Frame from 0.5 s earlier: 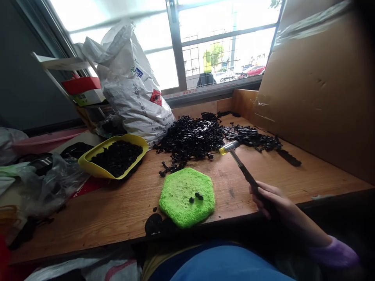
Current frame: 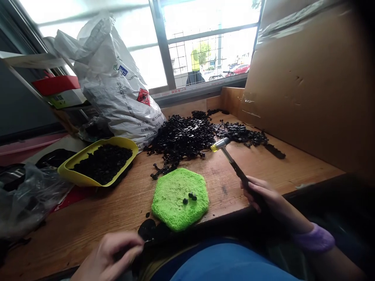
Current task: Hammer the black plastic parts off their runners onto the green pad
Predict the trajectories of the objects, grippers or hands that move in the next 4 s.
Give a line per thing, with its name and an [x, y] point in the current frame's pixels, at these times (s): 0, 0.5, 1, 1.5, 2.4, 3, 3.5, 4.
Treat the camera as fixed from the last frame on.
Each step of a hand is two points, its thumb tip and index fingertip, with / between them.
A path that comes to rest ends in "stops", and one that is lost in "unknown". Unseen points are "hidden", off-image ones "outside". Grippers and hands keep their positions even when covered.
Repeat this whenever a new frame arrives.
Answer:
small hammer with yellow tip: [236, 167] [236, 166] [236, 166] [234, 166] [232, 167] [234, 168] [234, 167] [225, 177]
black plastic runner with round parts: hidden hidden hidden [168, 168] [149, 193] [157, 193] [169, 189] [168, 190]
branched black plastic runner: hidden hidden hidden [159, 171] [133, 192] [129, 196] stops
left hand: [141, 252]/[145, 249] [184, 186]/[189, 184] [178, 195]/[178, 179] [161, 173]/[162, 166] [140, 201]/[149, 191] [158, 189]/[156, 188] [171, 184]/[165, 181] [172, 186]/[164, 184]
right hand: [247, 182]/[242, 189] [249, 183]/[246, 191] [249, 183]/[248, 192] [248, 181]/[244, 188] [246, 181]/[243, 188] [246, 181]/[242, 188] [247, 182]/[243, 189] [240, 190]/[238, 198]

